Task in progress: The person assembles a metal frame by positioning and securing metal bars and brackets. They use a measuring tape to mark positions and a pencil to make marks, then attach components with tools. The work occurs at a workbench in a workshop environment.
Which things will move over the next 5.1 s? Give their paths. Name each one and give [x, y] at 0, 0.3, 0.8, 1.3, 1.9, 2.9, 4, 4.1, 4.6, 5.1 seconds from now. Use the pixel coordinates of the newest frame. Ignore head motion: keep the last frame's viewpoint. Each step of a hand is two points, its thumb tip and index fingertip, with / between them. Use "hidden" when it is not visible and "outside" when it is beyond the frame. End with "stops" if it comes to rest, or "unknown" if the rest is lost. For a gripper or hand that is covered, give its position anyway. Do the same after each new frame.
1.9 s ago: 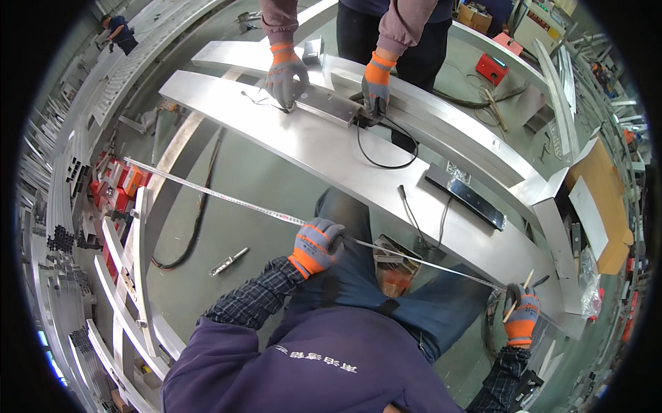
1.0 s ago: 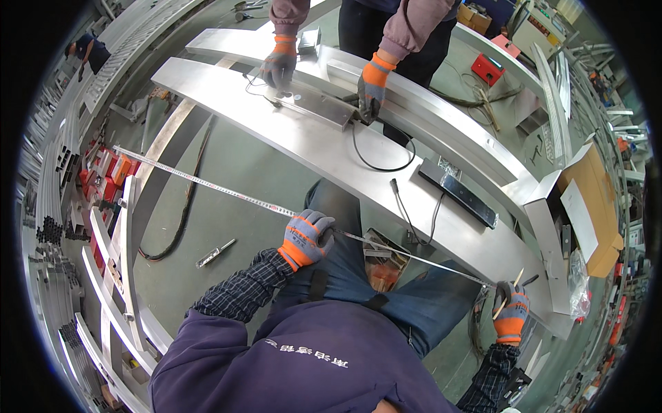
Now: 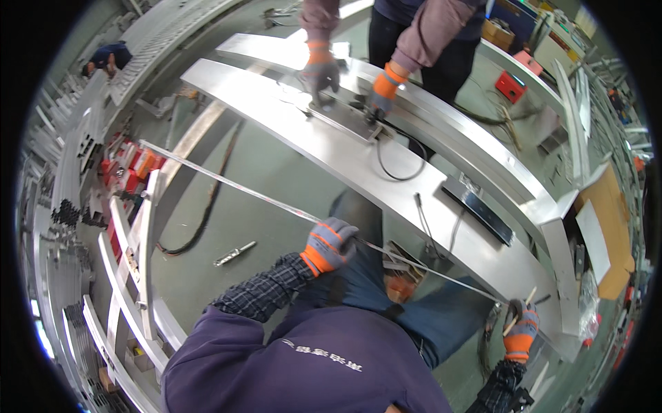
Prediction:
red and black tape measure: [514, 309] [514, 309] [520, 312] [523, 314] [532, 282] [537, 257] [537, 253] stops
wooden pencil: [520, 311] [521, 311] [528, 310] [531, 308] [538, 284] [542, 260] [541, 256] [541, 254] [539, 256] [540, 250]
left hand: [352, 244]/[356, 230] [324, 240]/[311, 211] [254, 191]/[259, 190] [266, 128]/[273, 128] [304, 105]/[305, 103] [310, 115]/[302, 107] [320, 118]/[304, 97] [321, 119]/[304, 98] [324, 122]/[313, 101] [327, 127]/[321, 108]
right hand: [509, 319]/[513, 306] [514, 314]/[515, 306] [519, 321]/[520, 305] [524, 305]/[524, 301] [532, 282]/[533, 274] [535, 260]/[536, 249] [534, 256]/[536, 245] [534, 256]/[536, 243] [532, 260]/[534, 244] [534, 251]/[535, 243]

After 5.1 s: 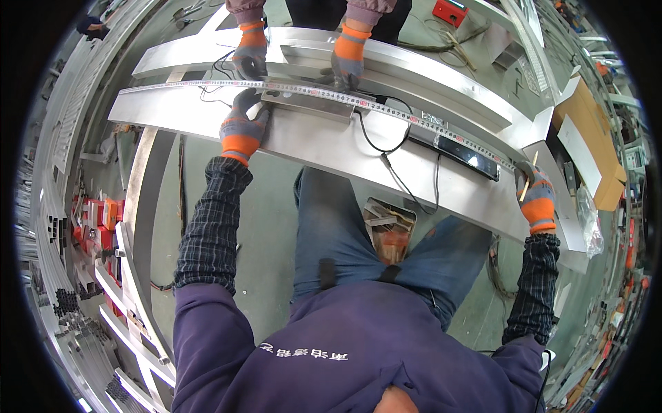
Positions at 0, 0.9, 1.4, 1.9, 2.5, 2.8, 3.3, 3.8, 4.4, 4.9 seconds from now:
left hand: [265, 109]/[252, 92] [269, 108]/[257, 96] [269, 109]/[257, 96] [267, 107]/[257, 95] [267, 106]/[258, 95] [269, 108]/[259, 97] [269, 108]/[259, 97] [268, 109]/[258, 98] [328, 130]/[319, 112] [323, 128]/[317, 113]

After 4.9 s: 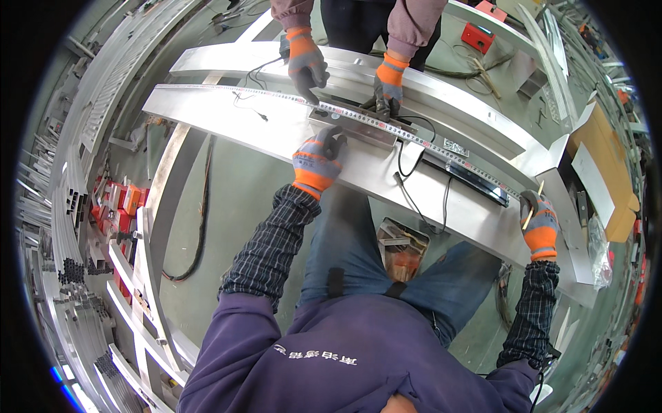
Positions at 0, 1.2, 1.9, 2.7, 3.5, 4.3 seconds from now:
red and black tape measure: [530, 202] [530, 202] [530, 203] [532, 201] [532, 201] [542, 193]
wooden pencil: [534, 204] [535, 205] [535, 206] [537, 205] [536, 205] [546, 197]
left hand: [344, 144]/[340, 130] [345, 139]/[328, 115] [345, 139]/[332, 119] [347, 139]/[335, 122] stops
right hand: [526, 205]/[527, 195] [528, 201]/[528, 196] [528, 204]/[527, 197] [530, 204]/[529, 194] [529, 202]/[528, 195] [541, 206]/[539, 186]

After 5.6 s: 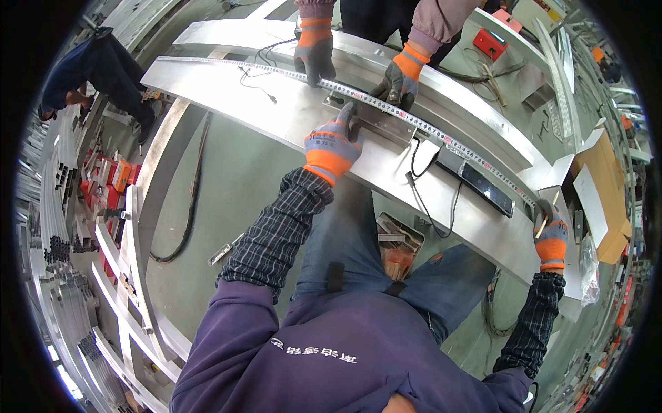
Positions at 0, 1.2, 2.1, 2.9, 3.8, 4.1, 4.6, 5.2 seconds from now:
red and black tape measure: [543, 211] [539, 217] [539, 216] [538, 216] [538, 225] [540, 227] [540, 220] [543, 213]
wooden pencil: [547, 215] [543, 220] [543, 219] [541, 220] [542, 227] [545, 228] [544, 223] [547, 216]
right hand: [542, 216]/[541, 207] [538, 224]/[536, 209] [537, 220]/[536, 209] [534, 220]/[535, 210] [538, 231]/[536, 220] [538, 229]/[537, 221] [536, 223]/[536, 214] [539, 216]/[540, 206]

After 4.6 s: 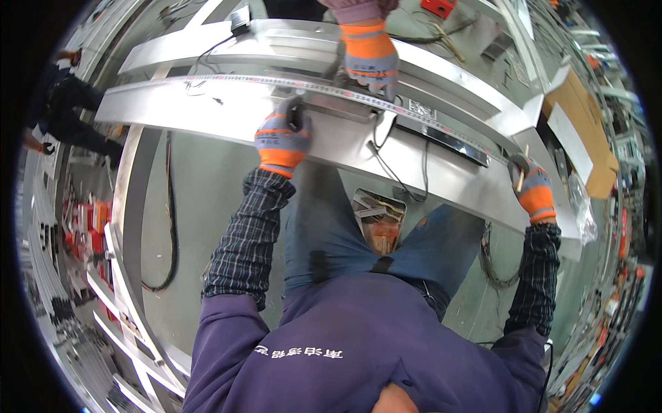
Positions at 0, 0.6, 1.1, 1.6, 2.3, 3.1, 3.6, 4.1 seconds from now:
red and black tape measure: [519, 166] [521, 159] [522, 158] [512, 162] [512, 166] [509, 168] [515, 196] [493, 216]
wooden pencil: [523, 168] [525, 161] [526, 162] [516, 165] [516, 167] [514, 170] [521, 201] [494, 223]
left hand: [303, 112]/[299, 100] [299, 112]/[296, 101] [409, 142]/[393, 106] [407, 146]/[387, 115] [410, 149]/[390, 125] [412, 171]/[401, 138] [321, 153]/[332, 144] [252, 128]/[271, 120]
right hand: [515, 169]/[514, 161] [517, 162]/[516, 152] [519, 162]/[518, 153] [508, 164]/[508, 159] [507, 165]/[507, 160] [505, 168]/[504, 162] [511, 200]/[511, 191] [484, 221]/[483, 209]

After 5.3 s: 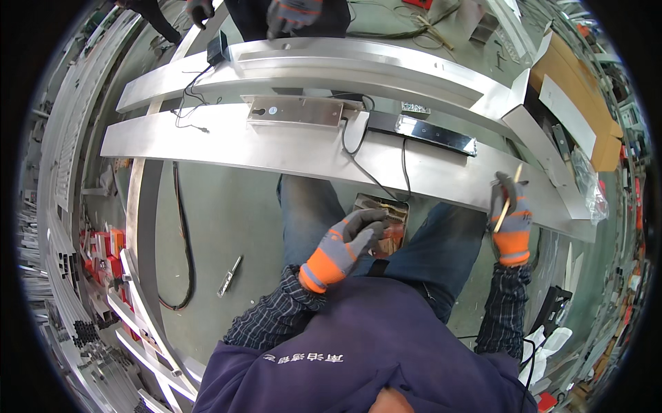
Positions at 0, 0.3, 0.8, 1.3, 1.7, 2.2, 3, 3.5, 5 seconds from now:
red and black tape measure: [503, 193] [521, 182] [522, 186] [526, 193] [526, 193] [527, 186] stops
wooden pencil: [508, 198] [527, 183] [529, 189] [501, 179] [502, 174] [537, 185] stops
bunch of thin black wires: [188, 99] [188, 99] [188, 99] [188, 99] [188, 99] [188, 99] [202, 155] [207, 162] [202, 163]
left hand: [375, 229]/[385, 215] [326, 216]/[330, 203] [305, 209]/[303, 199] [309, 206]/[305, 198] [309, 205]/[305, 197] [315, 207]/[309, 198] [205, 168]/[187, 156] [203, 162]/[200, 164] [222, 169]/[226, 166]
right hand: [495, 189]/[500, 176] [515, 175]/[522, 165] [513, 179]/[525, 164] [489, 169]/[497, 156] [488, 166]/[496, 150] [526, 178]/[536, 167] [520, 181]/[530, 168] stops

